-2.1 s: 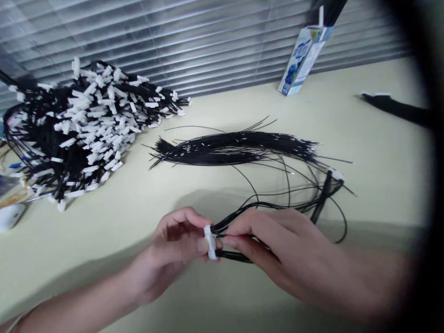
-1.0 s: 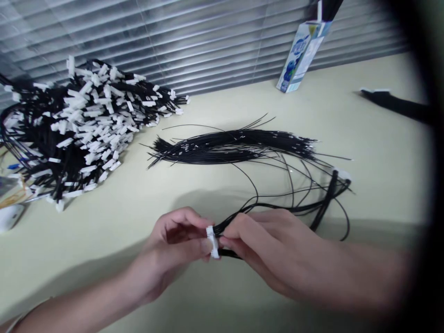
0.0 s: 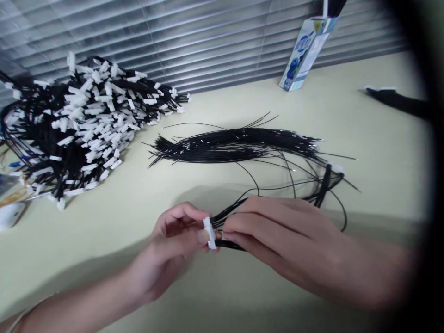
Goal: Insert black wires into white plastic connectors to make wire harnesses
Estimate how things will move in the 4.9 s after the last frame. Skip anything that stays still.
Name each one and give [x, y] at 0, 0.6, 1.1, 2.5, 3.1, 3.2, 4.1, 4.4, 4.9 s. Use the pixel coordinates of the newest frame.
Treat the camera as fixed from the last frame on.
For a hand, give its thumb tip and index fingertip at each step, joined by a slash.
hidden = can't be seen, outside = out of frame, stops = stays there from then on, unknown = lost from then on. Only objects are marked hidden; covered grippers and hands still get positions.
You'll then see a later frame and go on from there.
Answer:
black wire harness with white connectors: [239, 205] [258, 236] [269, 227] [247, 237] [266, 229] [267, 230] [276, 202] [275, 211] [237, 232]
single black wire: [340, 203] [326, 225] [315, 242] hidden hidden hidden hidden hidden hidden
single black wire: hidden hidden [293, 186] [333, 137] [324, 264] [313, 272] [314, 297] [307, 311] [269, 309]
left hand: [211, 234]/[209, 220] [212, 239]/[208, 226] [212, 234]/[209, 223] [209, 230]/[207, 218] [210, 228]/[207, 219] [210, 229]/[207, 220] [222, 245]/[215, 237] [219, 252]/[216, 241] [207, 276]/[204, 255]
right hand: [243, 233]/[232, 239] [242, 215]/[237, 225] [274, 161]/[285, 169] [236, 220]/[241, 219] [237, 232]/[250, 236] [237, 234]/[245, 239] [251, 241]/[246, 260] [244, 251]/[224, 260] [238, 271]/[227, 293]

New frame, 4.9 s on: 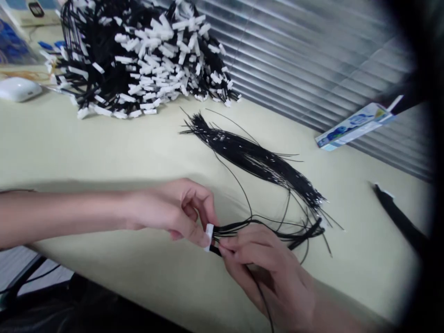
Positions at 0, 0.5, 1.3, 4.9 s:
black wire harness with white connectors: [257, 225] [248, 228] [245, 227] [281, 240]
single black wire: [260, 291] [260, 297] [257, 291] [328, 331]
right hand: [234, 255]/[231, 265] [232, 258]/[247, 296] [230, 250]/[232, 273] [269, 231]/[264, 237]

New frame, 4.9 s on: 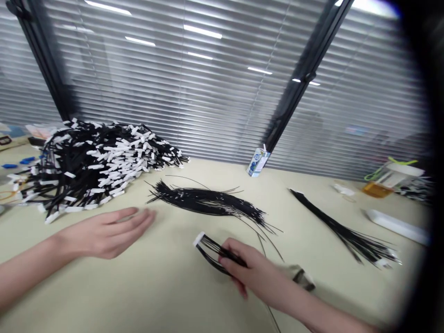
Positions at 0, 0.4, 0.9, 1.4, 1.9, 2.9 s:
black wire harness with white connectors: [232, 261] [226, 275] [233, 277] [227, 279] [222, 279] [218, 290]
single black wire: [272, 314] [231, 304] [232, 306] [231, 309] hidden hidden
single black wire: hidden hidden hidden hidden [167, 188] [147, 295]
right hand: [223, 257]/[224, 265] [214, 247]/[210, 249] [221, 221]/[199, 229] [215, 231]/[205, 229] [217, 234]/[210, 214] [217, 235]/[209, 230]

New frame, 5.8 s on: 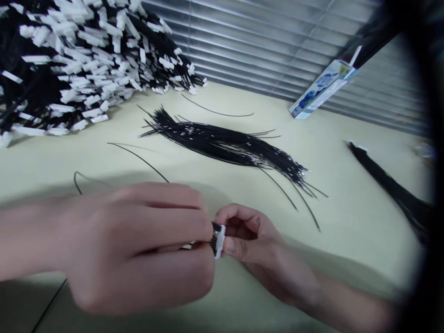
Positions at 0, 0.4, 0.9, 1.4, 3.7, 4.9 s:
black wire harness with white connectors: [212, 240] [214, 241] [190, 255] [128, 231] [211, 243] [141, 230]
single black wire: [139, 157] [143, 163] [136, 154] [155, 194] hidden hidden
single black wire: [277, 185] [277, 185] [277, 185] [281, 185] [100, 184] hidden
left hand: [191, 254]/[199, 278] [188, 265]/[200, 291] [206, 236]/[211, 258] [262, 159]/[266, 164] [197, 234]/[196, 243] [279, 163]/[274, 167]
right hand: [221, 246]/[218, 224] [221, 248]/[218, 228] [214, 251]/[215, 230] [212, 251]/[211, 230] [221, 242]/[218, 223] [219, 246]/[216, 226]

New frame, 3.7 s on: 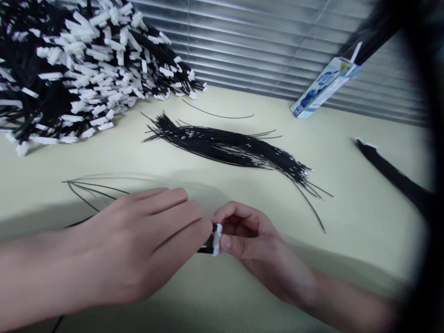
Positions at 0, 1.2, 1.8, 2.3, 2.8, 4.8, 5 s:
black wire harness with white connectors: [208, 242] [142, 229] [144, 232] [131, 231] [110, 232] hidden hidden
single black wire: [307, 201] [307, 201] [323, 194] hidden [175, 192] [84, 188] [85, 188]
left hand: [194, 233]/[194, 242] [279, 163]/[274, 168] [287, 161]/[288, 171] unknown

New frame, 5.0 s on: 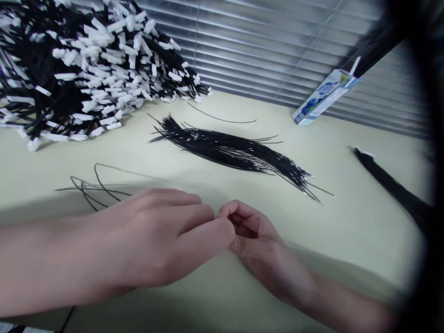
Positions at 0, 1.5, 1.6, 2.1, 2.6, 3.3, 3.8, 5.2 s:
black wire harness with white connectors: hidden [122, 212] [120, 209] [190, 230] [205, 220] [189, 243] [180, 218] [154, 231]
left hand: [195, 228]/[205, 244] [219, 227]/[222, 246] [212, 224]/[225, 240] [216, 232]/[202, 240] [211, 225]/[204, 238] [216, 271]/[225, 226] [217, 231]/[214, 204] [214, 218]/[210, 199]
right hand: [223, 236]/[226, 224] [220, 242]/[226, 222] [220, 233]/[226, 219] [223, 238]/[234, 222] [224, 219]/[226, 215] [225, 231]/[238, 203] [248, 173]/[241, 173] [283, 120]/[286, 124]

